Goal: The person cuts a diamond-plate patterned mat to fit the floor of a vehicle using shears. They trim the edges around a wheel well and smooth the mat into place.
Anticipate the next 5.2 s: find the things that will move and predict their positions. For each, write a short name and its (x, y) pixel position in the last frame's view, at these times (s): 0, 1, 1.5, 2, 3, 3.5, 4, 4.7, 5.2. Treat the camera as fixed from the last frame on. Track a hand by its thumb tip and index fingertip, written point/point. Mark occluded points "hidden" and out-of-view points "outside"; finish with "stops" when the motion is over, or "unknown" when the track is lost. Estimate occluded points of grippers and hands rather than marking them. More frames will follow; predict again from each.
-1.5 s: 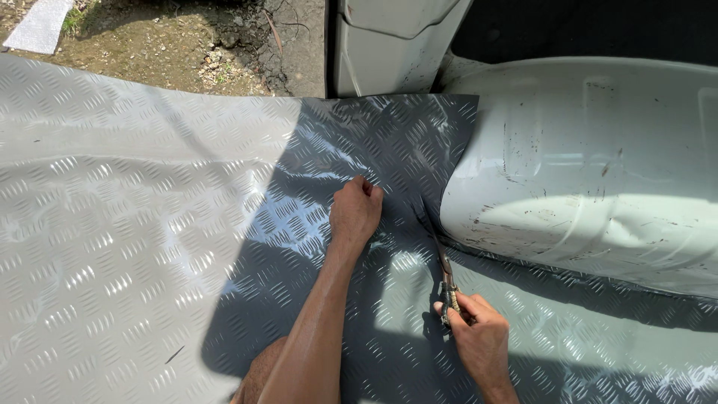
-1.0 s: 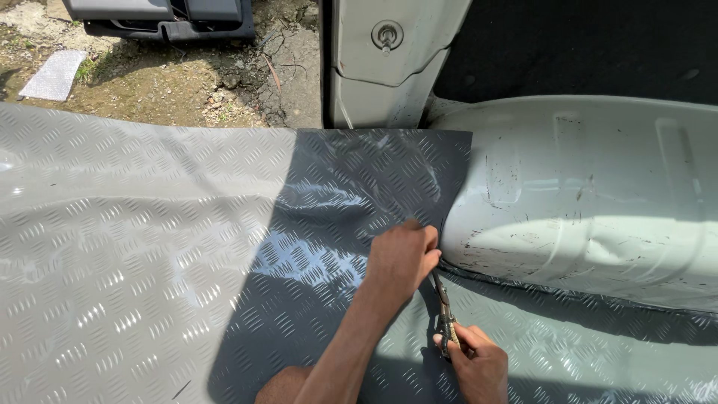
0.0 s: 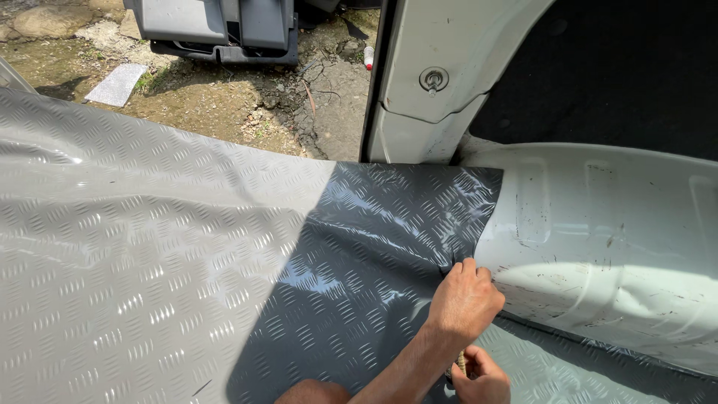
grey diamond-plate mat: (314, 286) (311, 288) (310, 280) (317, 276) (293, 274) (293, 274) (324, 293) (344, 304) (374, 338)
large metal shears: (461, 359) (466, 265) (457, 276) (463, 266) (532, 285) outside outside outside outside
dark strip of mat offcut: hidden hidden (488, 252) (496, 244) (544, 362) hidden hidden (210, 85) (210, 85)
left hand: (476, 304)/(473, 305) (493, 320)/(494, 310) (505, 319)/(509, 312) (523, 318)/(517, 321) (464, 332)/(466, 324) (406, 272)/(398, 238) (454, 307)/(422, 229) (447, 280)/(426, 226) (457, 339)/(436, 291)
right hand: (451, 358)/(459, 344) (431, 316)/(440, 319) (435, 290)/(444, 300) (444, 279)/(451, 293) (493, 327)/(505, 339) outside outside (460, 350)/(483, 316) (516, 356)/(555, 333)

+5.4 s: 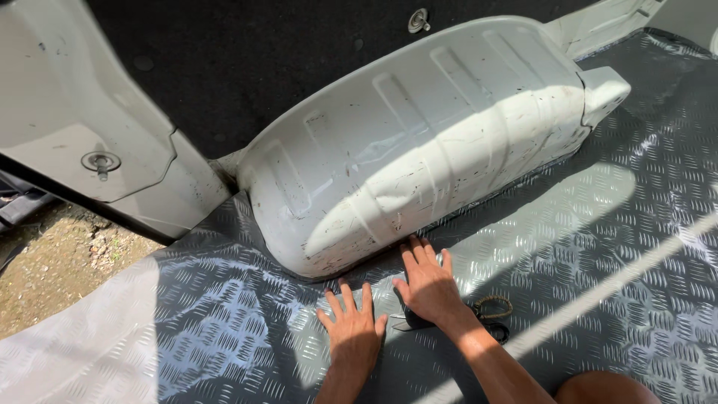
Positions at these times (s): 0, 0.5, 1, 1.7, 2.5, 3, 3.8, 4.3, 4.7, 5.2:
grey diamond-plate mat: (325, 348) (586, 283) (643, 273) (617, 278) (271, 368) (264, 365) (242, 372) (231, 383) (294, 356) (244, 381)
left hand: (378, 313)/(357, 282) (384, 314)/(367, 276) (387, 298)/(374, 263) (387, 310)/(371, 275) (336, 302)/(302, 281) (338, 304)/(301, 277) (344, 313)/(287, 265) (322, 296)/(278, 249) (323, 304)/(280, 249) (310, 277)/(276, 245)
right hand: (390, 281)/(402, 244) (464, 220)/(502, 203) (522, 184)/(558, 167) (558, 177)/(566, 180) (353, 293)/(375, 251) (341, 319)/(342, 274) (341, 315)/(343, 273) (341, 315)/(344, 270) (359, 317)/(360, 288) outside

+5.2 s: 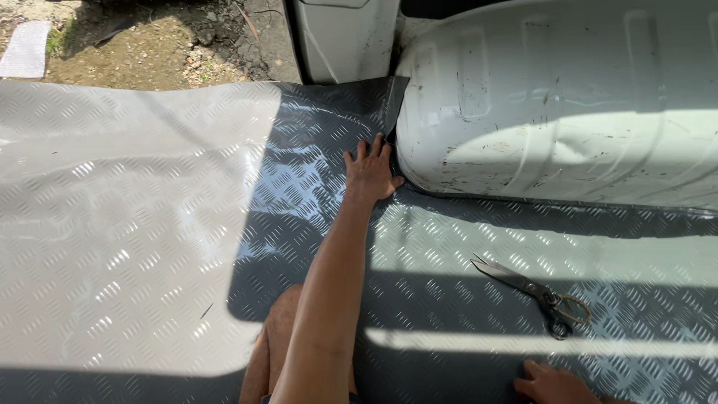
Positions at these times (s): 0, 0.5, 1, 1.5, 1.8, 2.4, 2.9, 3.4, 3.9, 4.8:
grey diamond-plate mat: (303, 236) (298, 236) (296, 225) (285, 227) (286, 224) (284, 218) (287, 209) (289, 207) (281, 203) (279, 202)
white-tipped marker pen: hidden (468, 258) (415, 193) (399, 163) (397, 153) (382, 147) hidden hidden hidden hidden
left hand: (407, 182)/(389, 137) (407, 199)/(392, 141) (399, 207)/(391, 146) (388, 156)/(392, 124) (387, 153)/(392, 125) (385, 145)/(394, 114) (373, 129)/(393, 111) (369, 131)/(387, 109) (373, 133)/(388, 114) (367, 132)/(376, 113)
right hand: (524, 402)/(512, 385) (463, 261)/(464, 252) (415, 200)/(421, 198) (399, 179)/(406, 183) (399, 176)/(403, 180) (388, 166)/(391, 170) (388, 145)/(395, 149) (386, 151)/(391, 153) (384, 147)/(389, 145) (381, 138)/(385, 134)

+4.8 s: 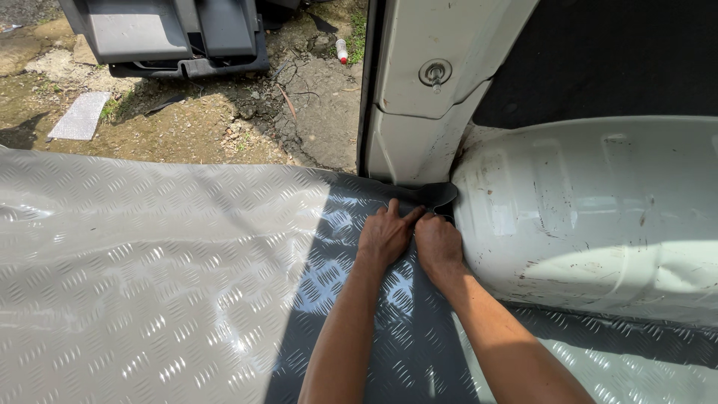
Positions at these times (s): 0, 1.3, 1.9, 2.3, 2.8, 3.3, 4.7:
grey diamond-plate mat: (314, 292) (310, 304) (298, 309) (310, 298) (314, 306) (316, 305) (320, 311)
white-tipped marker pen: hidden (417, 238) (399, 246) (400, 246) (410, 230) (409, 215) (429, 262)
left hand: (414, 222)/(424, 203) (409, 221)/(421, 201) (397, 229)/(407, 223) (405, 209)/(411, 188) (394, 230)/(412, 207) (413, 232)/(412, 207) (422, 237)/(435, 206)
right hand: (426, 228)/(431, 224) (417, 246)/(423, 239) (401, 252)/(411, 242) (400, 251)/(411, 242) (410, 240)/(418, 234) (412, 219)/(415, 223) (434, 265)/(439, 259)

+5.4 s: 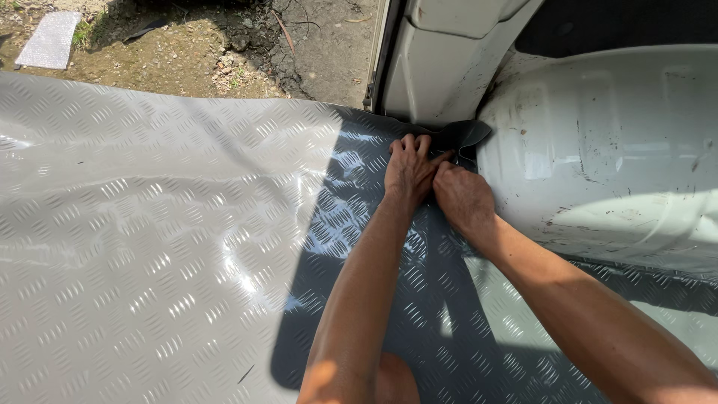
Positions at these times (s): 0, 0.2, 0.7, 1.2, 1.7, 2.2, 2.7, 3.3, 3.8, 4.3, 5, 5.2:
grey diamond-plate mat: (325, 247) (324, 244) (323, 246) (322, 241) (318, 243) (319, 245) (319, 244) (320, 251) (323, 254) (351, 281) (351, 281) (353, 275)
large metal shears: (604, 365) (604, 365) (604, 365) (604, 365) (604, 365) (604, 365) (604, 365) (604, 365) (604, 365) (604, 365) (574, 353) (583, 362)
white-tipped marker pen: (437, 164) (434, 155) (447, 154) (440, 152) (411, 144) (418, 149) (414, 142) (419, 134) (458, 258) (580, 368) outside outside
left hand: (438, 169)/(453, 147) (437, 172)/(445, 145) (432, 168)/(427, 143) (421, 165)/(410, 139) (407, 160)/(404, 138) (402, 160)/(398, 140) (401, 160)/(397, 134) (398, 162)/(395, 137) (412, 166)/(411, 143) (456, 291)/(447, 248) (456, 189)/(439, 182) (455, 152)/(435, 155)
right hand: (448, 188)/(454, 175) (442, 170)/(451, 159) (443, 158)/(453, 157) (440, 156)/(441, 161) (411, 146)/(413, 143) (415, 154)/(418, 152) (411, 145)/(415, 144) (415, 139)/(418, 135) (449, 266)/(449, 252) (565, 363)/(565, 351) (635, 385)/(643, 367) outside/(619, 386)

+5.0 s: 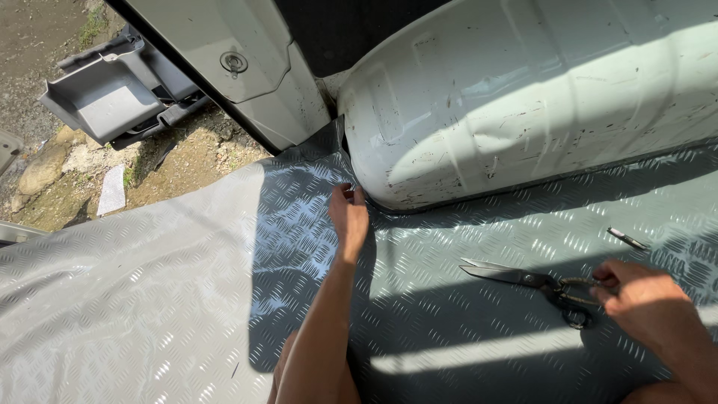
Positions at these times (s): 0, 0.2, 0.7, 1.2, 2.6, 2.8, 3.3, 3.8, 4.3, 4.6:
grey diamond-plate mat: (314, 281) (315, 278) (315, 276) (311, 277) (324, 290) (331, 285) (325, 291) (320, 293) (309, 291) (325, 284)
large metal shears: (541, 282) (542, 286) (536, 292) (512, 275) (487, 225) (487, 240) (477, 258) stops
left hand: (357, 184)/(348, 183) (346, 157)/(339, 165) (347, 153)/(344, 152) (332, 182)/(332, 184) (353, 202)/(356, 164) (355, 204)/(350, 174) (409, 218)/(371, 204) (407, 223)/(371, 204) (345, 178)/(335, 174) (339, 150)/(330, 102)
right hand: (595, 291)/(603, 272) (572, 327)/(574, 297) (570, 343)/(573, 322) (543, 311)/(544, 293) (519, 247)/(516, 230) (515, 267)/(517, 255) (498, 296)/(508, 285) stops

